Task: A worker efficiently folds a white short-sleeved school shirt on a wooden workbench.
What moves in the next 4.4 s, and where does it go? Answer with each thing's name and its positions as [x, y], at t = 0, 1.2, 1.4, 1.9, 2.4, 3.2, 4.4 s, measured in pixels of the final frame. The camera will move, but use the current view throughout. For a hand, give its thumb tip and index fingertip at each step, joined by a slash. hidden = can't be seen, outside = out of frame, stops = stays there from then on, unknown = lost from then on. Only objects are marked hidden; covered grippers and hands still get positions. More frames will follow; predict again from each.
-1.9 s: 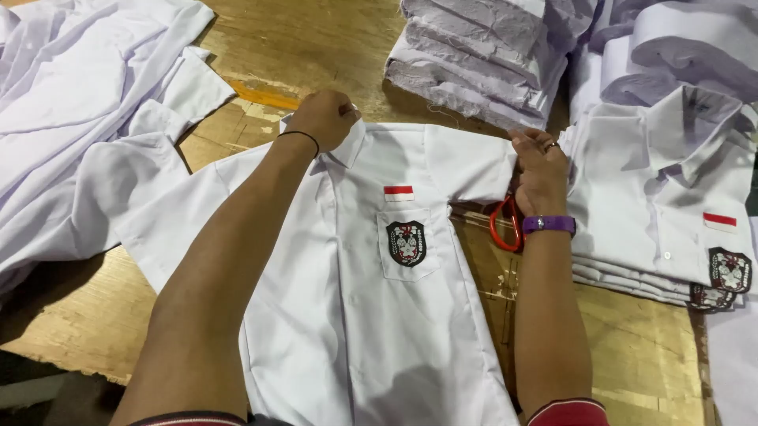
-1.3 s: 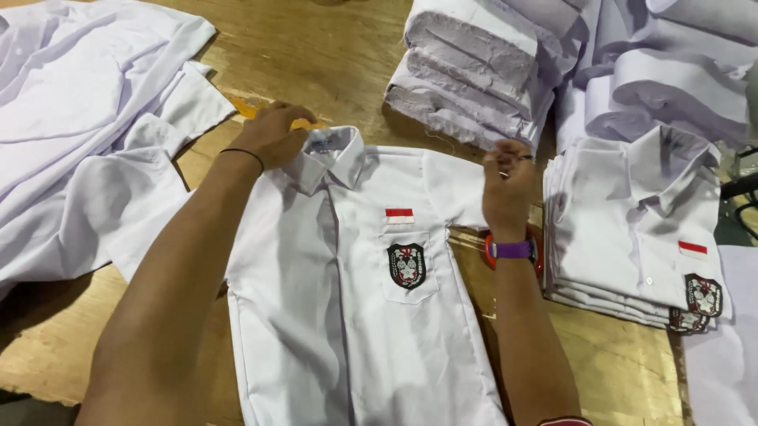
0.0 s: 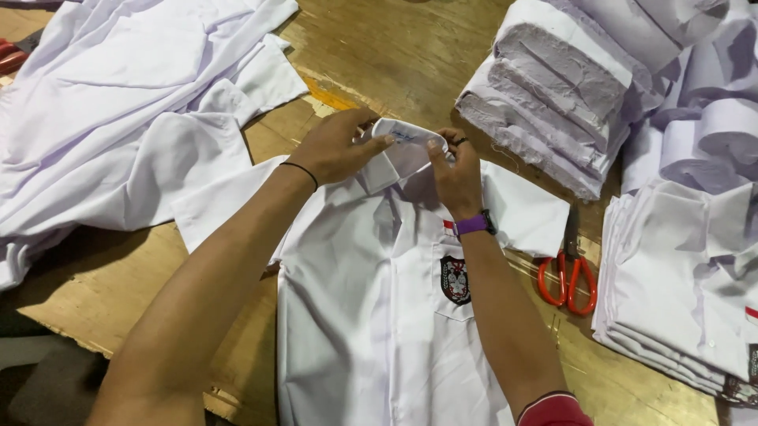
left hand: [386, 140]/[381, 125] [367, 145]/[364, 148] [367, 146]/[364, 150] [373, 142]/[367, 147] [373, 137]/[364, 135] [374, 128]/[384, 121] [390, 145]/[378, 140]
right hand: [432, 140]/[434, 137] [423, 144]/[430, 144] [422, 142]/[433, 141] [422, 143]/[430, 140] [387, 162]/[386, 148] [395, 156]/[413, 136] [435, 134]/[443, 117]

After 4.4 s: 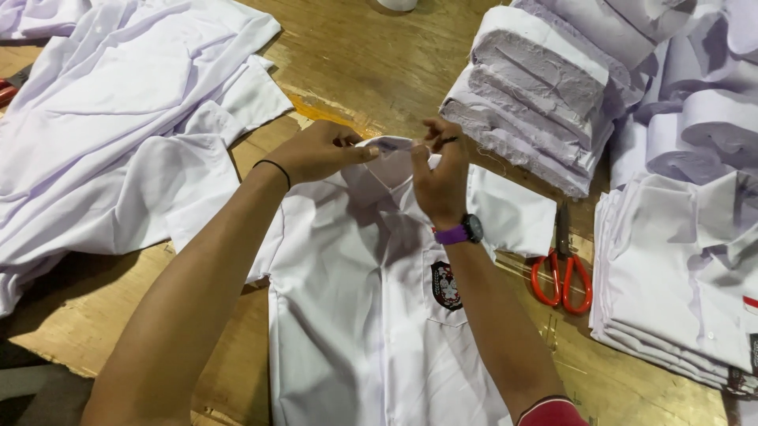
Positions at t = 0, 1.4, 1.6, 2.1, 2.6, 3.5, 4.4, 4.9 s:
left hand: [372, 155]/[363, 151] [375, 154]/[378, 144] [376, 145]/[380, 141] [365, 142]/[370, 151] [355, 136]/[358, 150] [356, 136]/[350, 120] [381, 154]/[382, 169] [356, 167]/[357, 169]
right hand: [417, 143]/[424, 125] [413, 160]/[416, 157] [414, 148]/[417, 147] [419, 141]/[418, 147] [423, 133]/[423, 128] [423, 146]/[433, 131] [411, 144]/[412, 139] [414, 152]/[412, 155]

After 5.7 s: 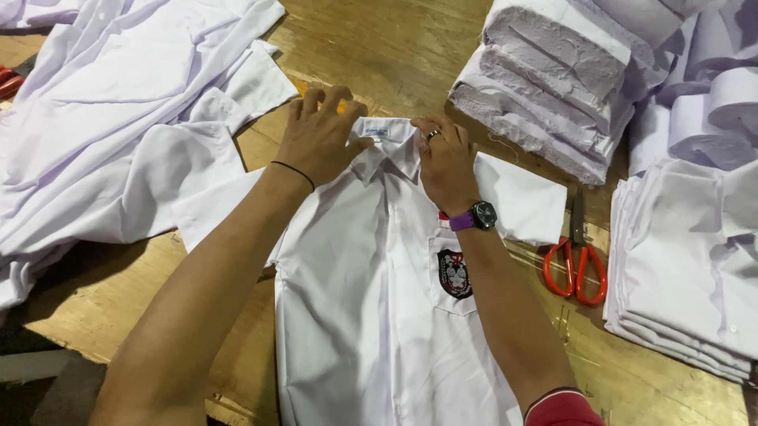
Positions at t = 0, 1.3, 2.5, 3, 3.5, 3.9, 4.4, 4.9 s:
white short-sleeved school shirt with flag patch and pocket badge: [393, 296] [394, 302] [396, 324] [396, 324] [396, 324] [396, 324] [397, 326] [396, 317]
left hand: [369, 142]/[360, 115] [352, 340]/[350, 274] outside outside outside outside outside outside
right hand: [418, 136]/[412, 125] [397, 218]/[401, 178] outside outside outside outside outside outside

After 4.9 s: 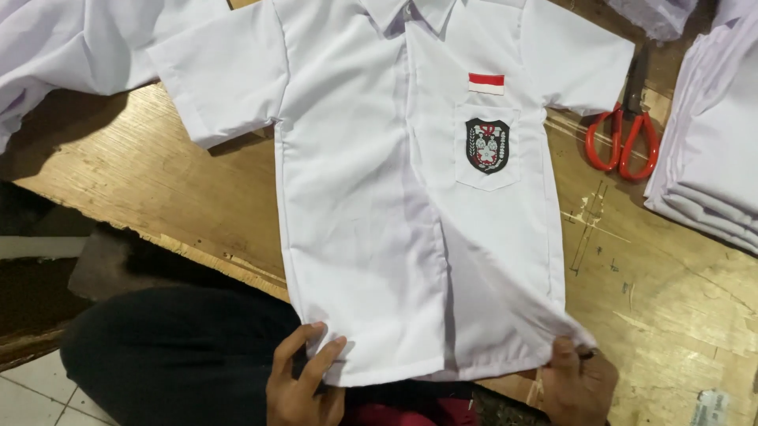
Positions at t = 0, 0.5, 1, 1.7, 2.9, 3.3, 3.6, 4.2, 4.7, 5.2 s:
white short-sleeved school shirt with flag patch and pocket badge: [417, 183] [424, 183] [425, 192] [432, 186] [425, 185] [430, 190] [434, 188] [440, 193] [431, 192] [424, 185]
left hand: [337, 358]/[340, 342] [338, 352]/[343, 339] [218, 327]/[212, 305] [394, 372]/[410, 370] [382, 371]/[407, 370] [387, 385]/[396, 380] [424, 394]/[433, 378] [432, 386]/[437, 384] [403, 241]/[415, 229] [406, 75]/[416, 67]
right hand: [562, 340]/[558, 384] [575, 358]/[569, 394] [612, 334]/[608, 309] [536, 369]/[544, 324] [504, 394]/[502, 343] [529, 374]/[533, 329] [488, 400]/[492, 358] [543, 361]/[526, 353] [486, 228]/[479, 217] [437, 85]/[435, 85]

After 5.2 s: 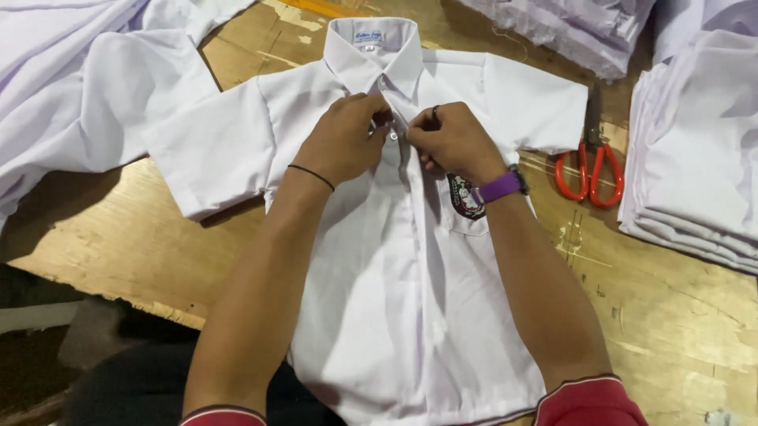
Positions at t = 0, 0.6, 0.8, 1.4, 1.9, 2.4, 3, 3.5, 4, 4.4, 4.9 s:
left hand: [380, 128]/[388, 120] [389, 135]/[392, 132] [388, 131]/[394, 131] [387, 132]/[392, 124] [384, 133]/[390, 119] [389, 134]/[391, 114] [384, 133]/[388, 114] [391, 134]/[380, 110] [384, 131]/[378, 112] [386, 130]/[374, 109] [391, 127]/[383, 109]
right hand: [409, 134]/[408, 134] [404, 131]/[408, 133] [406, 128]/[405, 126] [411, 133]/[405, 125] [418, 137]/[402, 130] [402, 142]/[401, 126] [396, 146]/[402, 129] [403, 146]/[404, 130] [398, 146]/[406, 130] [403, 140]/[403, 135] [408, 132]/[407, 136]

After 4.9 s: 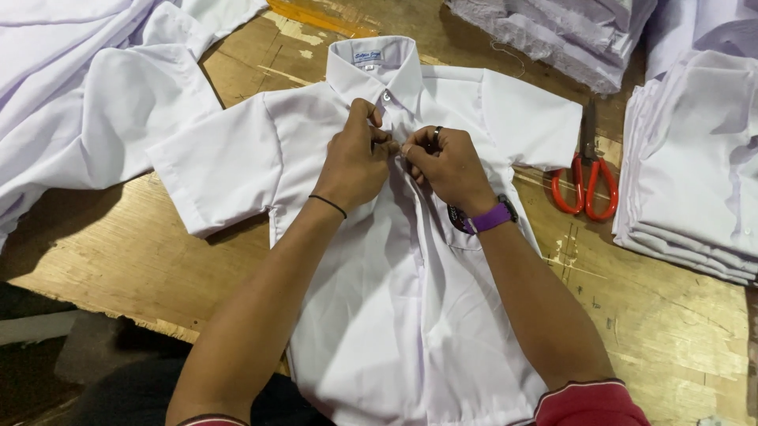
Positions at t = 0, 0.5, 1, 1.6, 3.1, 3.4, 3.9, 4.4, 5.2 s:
left hand: [390, 145]/[382, 127] [386, 147]/[379, 127] [391, 146]/[382, 132] [390, 146]/[383, 131] [407, 194]/[385, 166] [404, 192]/[388, 165] [378, 168]/[378, 161] [388, 214]/[396, 204] [399, 197]/[413, 192]
right hand: [407, 149]/[405, 152] [403, 154]/[400, 149] [400, 157]/[401, 148] [402, 153]/[400, 148] [378, 102]/[382, 91] [381, 97]/[383, 90] [392, 188]/[403, 174] [418, 193]/[425, 194] [424, 202]/[427, 197]

